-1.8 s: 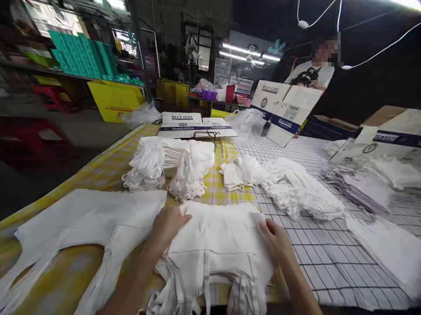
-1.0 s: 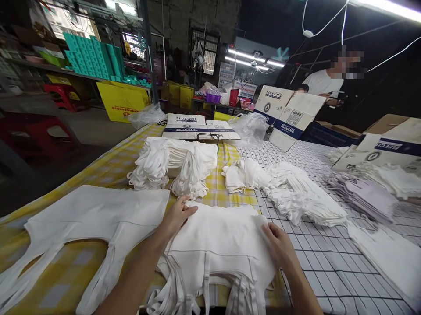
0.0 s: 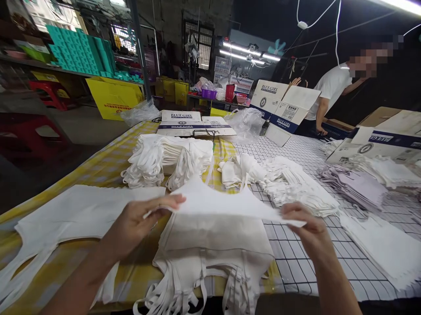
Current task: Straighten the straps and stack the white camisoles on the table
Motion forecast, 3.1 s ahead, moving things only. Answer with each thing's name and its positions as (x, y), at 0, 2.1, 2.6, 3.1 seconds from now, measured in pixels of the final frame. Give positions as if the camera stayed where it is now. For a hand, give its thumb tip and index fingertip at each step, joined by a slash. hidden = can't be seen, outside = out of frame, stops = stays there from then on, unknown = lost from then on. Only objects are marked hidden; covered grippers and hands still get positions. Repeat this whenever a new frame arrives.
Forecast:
white camisole: (227, 205) hidden (34, 217) (148, 197)
left hand: (170, 210)/(178, 209) outside (60, 190)/(64, 194) (56, 196)/(50, 182)
right hand: (287, 222)/(284, 218) (138, 209)/(141, 219) (158, 197)/(159, 201) (170, 200)/(171, 193)

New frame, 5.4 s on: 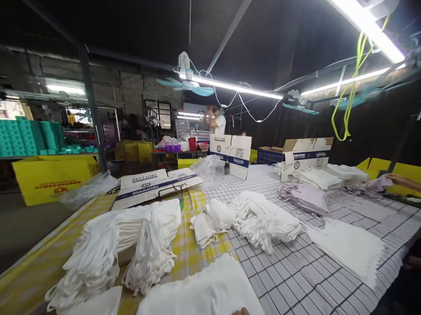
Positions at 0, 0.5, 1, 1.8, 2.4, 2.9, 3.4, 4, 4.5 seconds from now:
white camisole: (201, 295) (201, 295) (202, 314) outside outside outside outside outside outside

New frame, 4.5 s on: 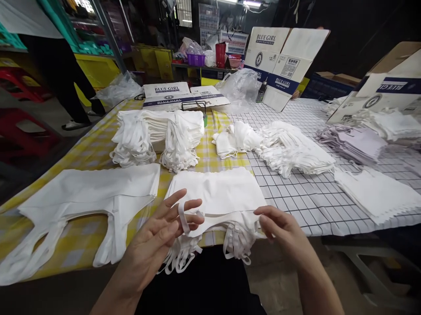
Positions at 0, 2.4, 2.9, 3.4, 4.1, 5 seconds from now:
white camisole: (216, 201) (213, 204) (214, 205) (209, 205) (211, 205) (219, 186)
right hand: (263, 217)/(256, 216) (307, 240)/(292, 233) (280, 264)/(270, 267) (263, 205)/(256, 200) (251, 180)/(251, 179) (270, 158)/(270, 161)

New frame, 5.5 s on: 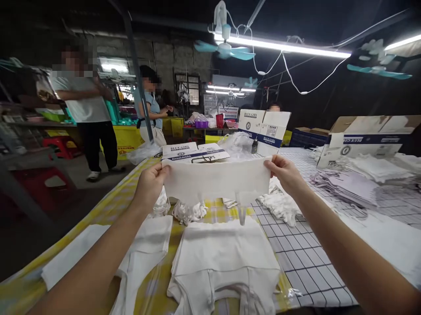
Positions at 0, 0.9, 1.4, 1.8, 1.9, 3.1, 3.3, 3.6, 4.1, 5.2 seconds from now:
white camisole: (216, 181) (165, 184) (8, 261) (102, 262) (110, 263) (115, 249) stops
left hand: (173, 168)/(174, 167) (107, 175)/(113, 173) unknown
right hand: (266, 162)/(270, 166) (220, 156)/(231, 162) (155, 200)/(170, 205) (164, 227)/(167, 229) (167, 230)/(168, 231) (243, 242)/(243, 243) (254, 266)/(254, 269) (250, 277)/(254, 270) (259, 268)/(255, 271) (259, 252)/(258, 260)

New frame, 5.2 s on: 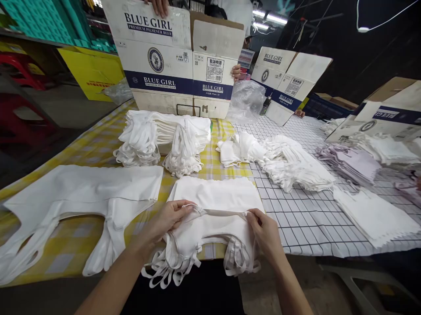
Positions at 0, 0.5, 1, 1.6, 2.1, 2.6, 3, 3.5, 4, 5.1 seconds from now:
white camisole: (214, 210) (215, 209) (214, 210) (213, 212) (215, 214) (214, 213) (215, 210) (217, 209) (220, 179) (215, 209)
left hand: (194, 207)/(197, 209) (193, 202)/(193, 208) (189, 208)/(191, 207) (140, 264)/(159, 244) unknown
right hand: (250, 213)/(247, 218) (249, 211)/(247, 217) (251, 213)/(249, 219) (302, 243)/(292, 237) (299, 275)/(284, 275) (283, 266)/(269, 242) (258, 193)/(258, 194) (261, 190)/(260, 193) (279, 170)/(280, 172) (263, 202)/(264, 205)

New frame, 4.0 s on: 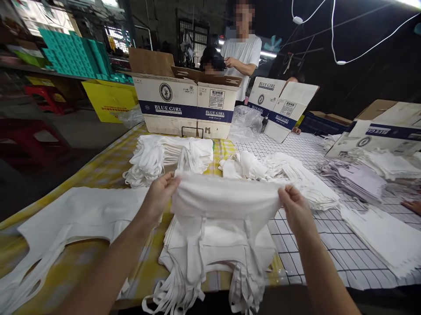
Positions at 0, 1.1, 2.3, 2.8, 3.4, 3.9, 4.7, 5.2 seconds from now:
white camisole: (225, 201) (220, 232) (221, 233) (222, 230) (219, 231) (219, 232) (223, 230) (223, 232)
left hand: (185, 179)/(184, 177) (180, 222)/(181, 219) (186, 231)/(187, 223) (185, 231)/(189, 224) (187, 230)/(189, 226) (188, 232)/(190, 231) (197, 238)/(193, 229) (196, 236)/(194, 227)
right hand: (281, 191)/(282, 193) (269, 224)/(270, 227) (269, 224)/(269, 225) (206, 270)/(200, 244) (222, 248)/(219, 232) (264, 232)/(264, 223) (210, 256)/(202, 248) (209, 259)/(202, 252)

